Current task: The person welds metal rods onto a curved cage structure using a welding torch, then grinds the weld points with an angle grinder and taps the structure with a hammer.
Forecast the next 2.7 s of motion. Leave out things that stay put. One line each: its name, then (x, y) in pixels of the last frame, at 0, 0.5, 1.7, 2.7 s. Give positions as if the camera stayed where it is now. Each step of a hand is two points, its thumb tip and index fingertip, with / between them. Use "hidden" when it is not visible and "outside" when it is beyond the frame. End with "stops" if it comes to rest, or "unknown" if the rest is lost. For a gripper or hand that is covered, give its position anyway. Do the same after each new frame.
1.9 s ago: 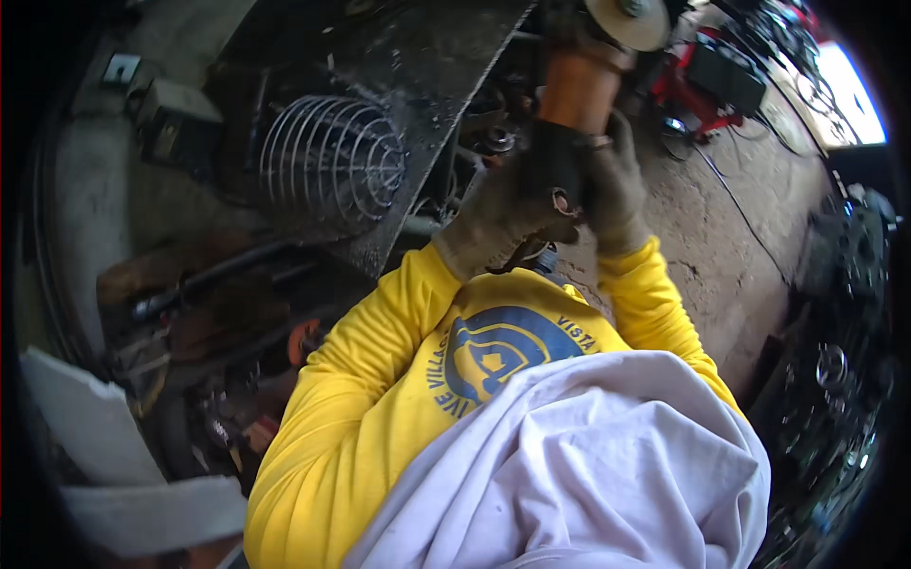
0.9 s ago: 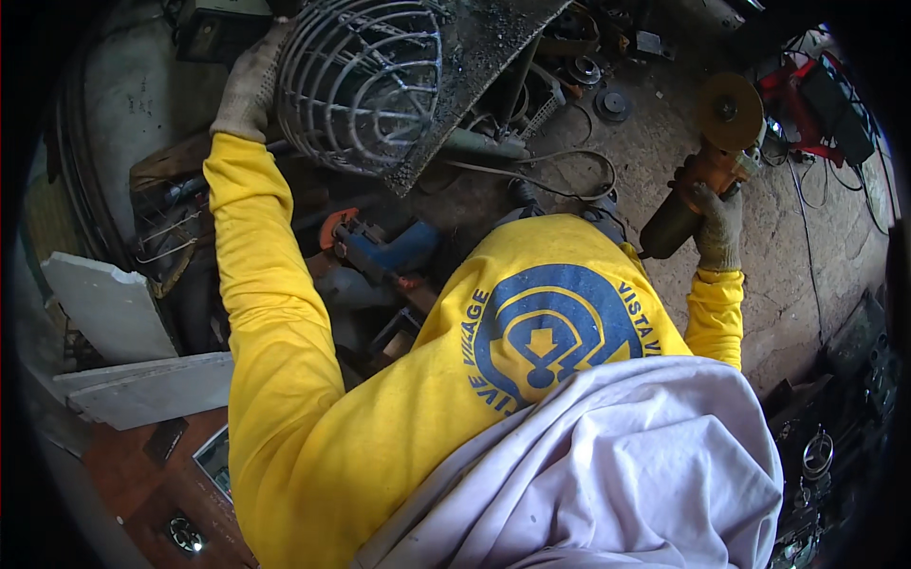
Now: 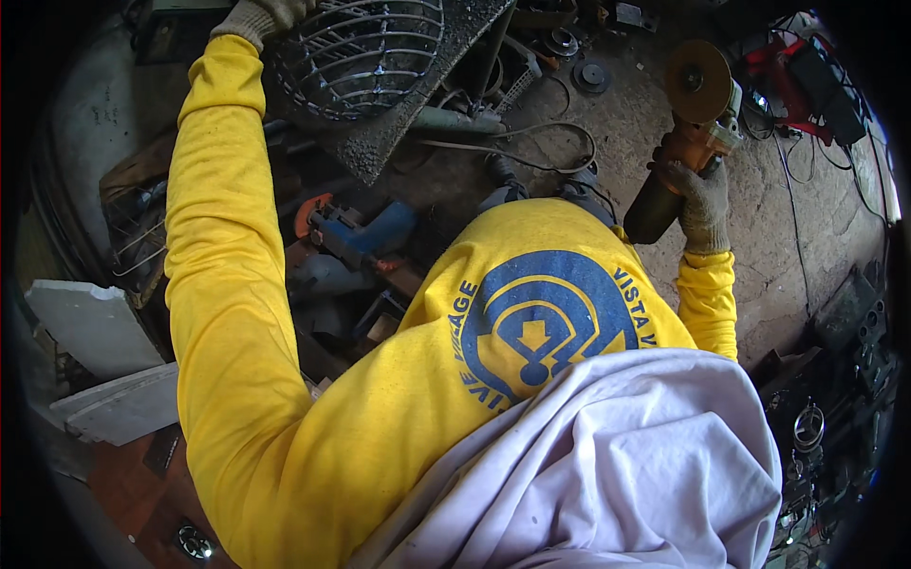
orange and black angle grinder: (683, 151) (678, 141) (603, 42) (669, 81)
left hand: outside outside (626, 174)/(598, 121) (338, 62)/(321, 27)
right hand: (670, 166)/(678, 136) (664, 158)/(669, 126) (631, 56)/(602, 28) (664, 102)/(647, 56)

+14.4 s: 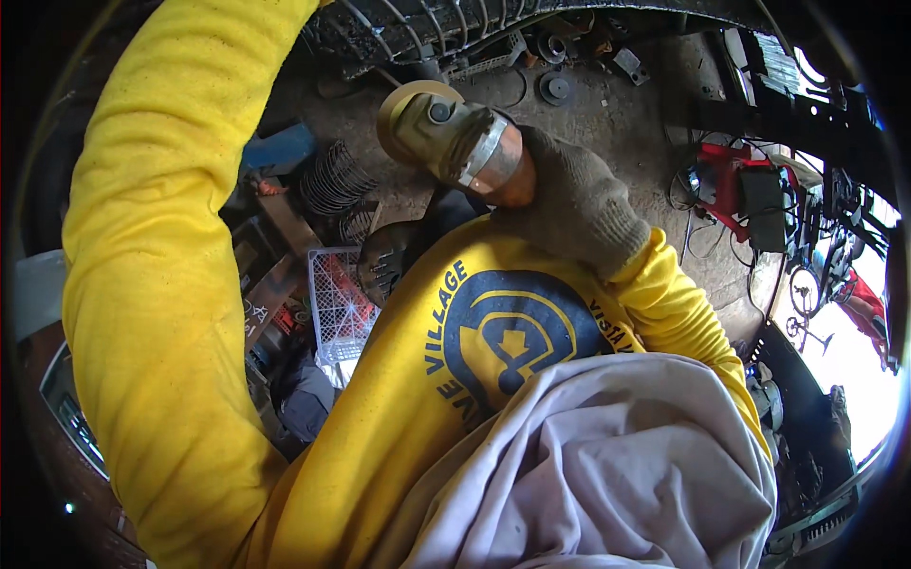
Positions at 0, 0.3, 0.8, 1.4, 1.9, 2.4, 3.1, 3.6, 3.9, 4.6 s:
curved metal rod cage: (406, 21) (358, 17) outside outside outside outside outside outside outside outside
orange and black angle grinder: (487, 159) (536, 161) (566, 164) (575, 164) (580, 164) (596, 164) (607, 157) (677, 150) (729, 89) outside
right hand: (500, 210)/(510, 137) (528, 218)/(545, 144) (546, 210)/(566, 152) (546, 204)/(574, 154) (549, 203)/(574, 154) (555, 202)/(582, 152) (575, 197)/(592, 152) (640, 156)/(632, 111) (716, 65)/(672, 35) outside

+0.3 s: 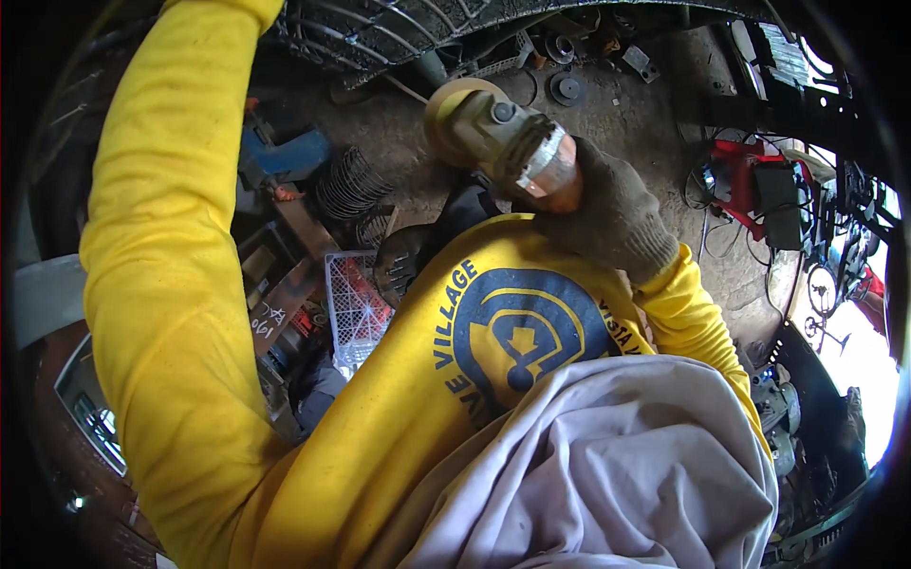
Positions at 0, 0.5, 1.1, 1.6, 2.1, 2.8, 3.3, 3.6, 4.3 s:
curved metal rod cage: (363, 28) (314, 5) (295, 12) (294, 11) outside outside outside (309, 2) outside
orange and black angle grinder: (538, 164) (571, 165) (579, 166) (584, 165) (600, 164) (612, 157) (679, 146) (727, 81) outside
right hand: (535, 220)/(551, 146) (554, 211)/(573, 153) (554, 206)/(581, 156) (557, 205)/(582, 155) (562, 203)/(589, 153) (584, 198)/(600, 153) (645, 154)/(636, 110) (715, 58)/(671, 30) outside

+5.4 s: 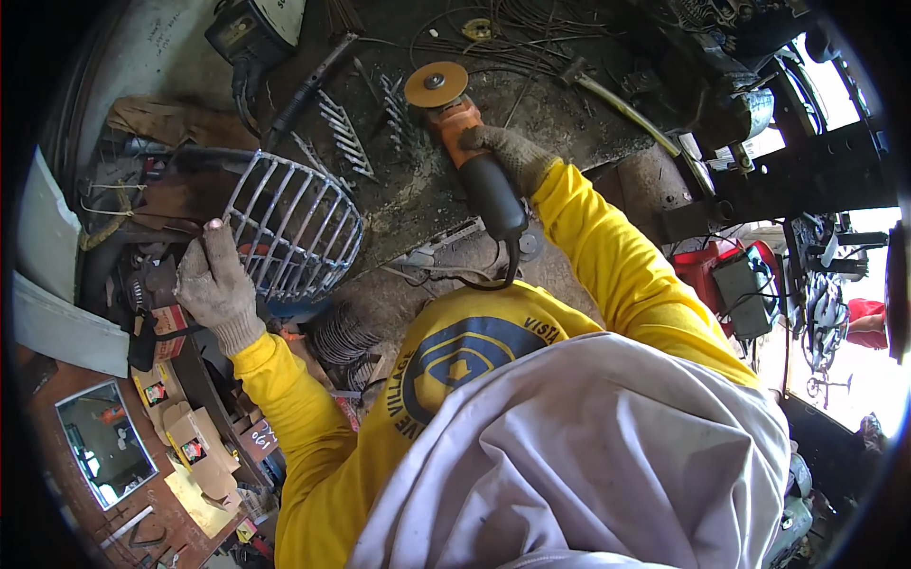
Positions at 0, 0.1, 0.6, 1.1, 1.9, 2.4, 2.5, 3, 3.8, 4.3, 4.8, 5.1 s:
curved metal rod cage: (289, 228) (290, 229) (293, 230) (301, 228) (299, 219) (288, 221) (298, 221) (306, 236) (305, 239) (304, 240) (299, 238) (302, 232)
orange and black angle grinder: (470, 149) (471, 146) (476, 142) (477, 151) (451, 206) stops
metal-handled hammer: (609, 97) (609, 97) (609, 97) (609, 97) (591, 84) (557, 225) (473, 254) (388, 269) (397, 256) (393, 267) (379, 266) (377, 267)
left hand: (215, 223)/(213, 226) (215, 230)/(208, 225) (222, 233)/(210, 227) (235, 222)/(226, 220) (222, 210)/(221, 212) (231, 180)/(227, 181) (240, 179)/(235, 177) (266, 198)/(241, 187) (257, 205)/(231, 199) (265, 213)/(234, 203) (256, 211)/(227, 199) (246, 205)/(225, 197)
right hand: (461, 137)/(458, 153) (465, 129)/(459, 146) (473, 127)/(480, 142) (479, 145)/(507, 143) (589, 88)/(599, 74) (522, 238)/(532, 211) (461, 271)/(472, 241) (394, 285)/(404, 252) (393, 280)/(412, 250) (387, 292)/(404, 260) (381, 286)/(397, 256) (375, 289)/(394, 269)

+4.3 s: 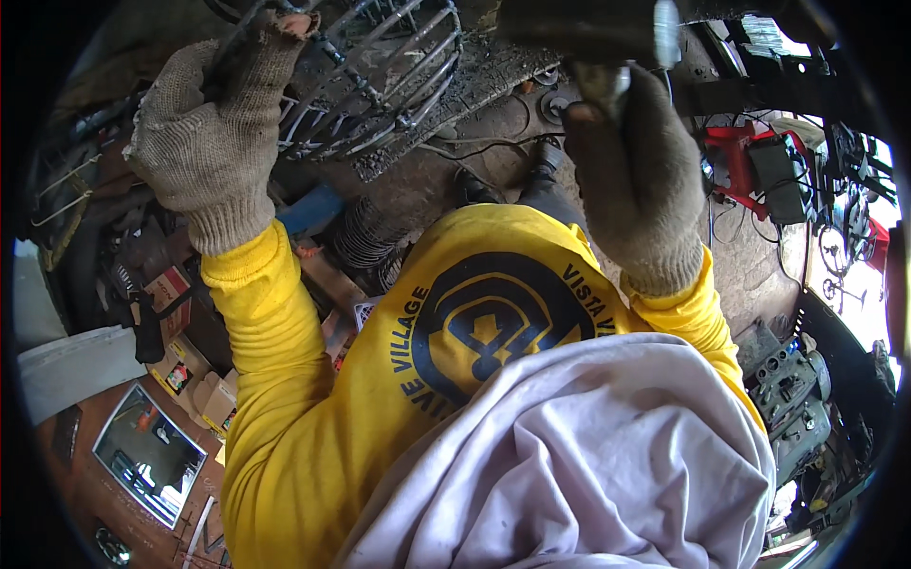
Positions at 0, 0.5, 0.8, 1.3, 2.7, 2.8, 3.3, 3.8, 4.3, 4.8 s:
curved metal rod cage: (367, 71) (355, 73) (354, 68) (334, 63) (292, 52) (301, 56) (329, 66) (312, 67) (315, 71) (296, 51)
metal-handled hammer: (601, 78) (586, 73) (546, 84) (523, 85) (545, 70) (563, 76) (495, 97) (519, 78) (598, 74) (515, 79)
left hand: (296, 35)/(227, 50) (275, 38)/(213, 52) (252, 43)/(209, 53) (234, 36)/(203, 54) (198, 26)/(179, 55) (213, 29)/(180, 65) (258, 40)/(207, 75) (253, 55)/(196, 86) (241, 57)/(189, 85) (211, 40)/(187, 67)
right hand: (565, 124)/(581, 77) (558, 112)/(576, 70) (523, 126)/(541, 97) (510, 127)/(532, 96) (521, 126)/(536, 81) (549, 115)/(538, 73) (507, 140)/(516, 113) (515, 127)/(527, 122) (537, 95)/(540, 84) (512, 120)/(529, 128)

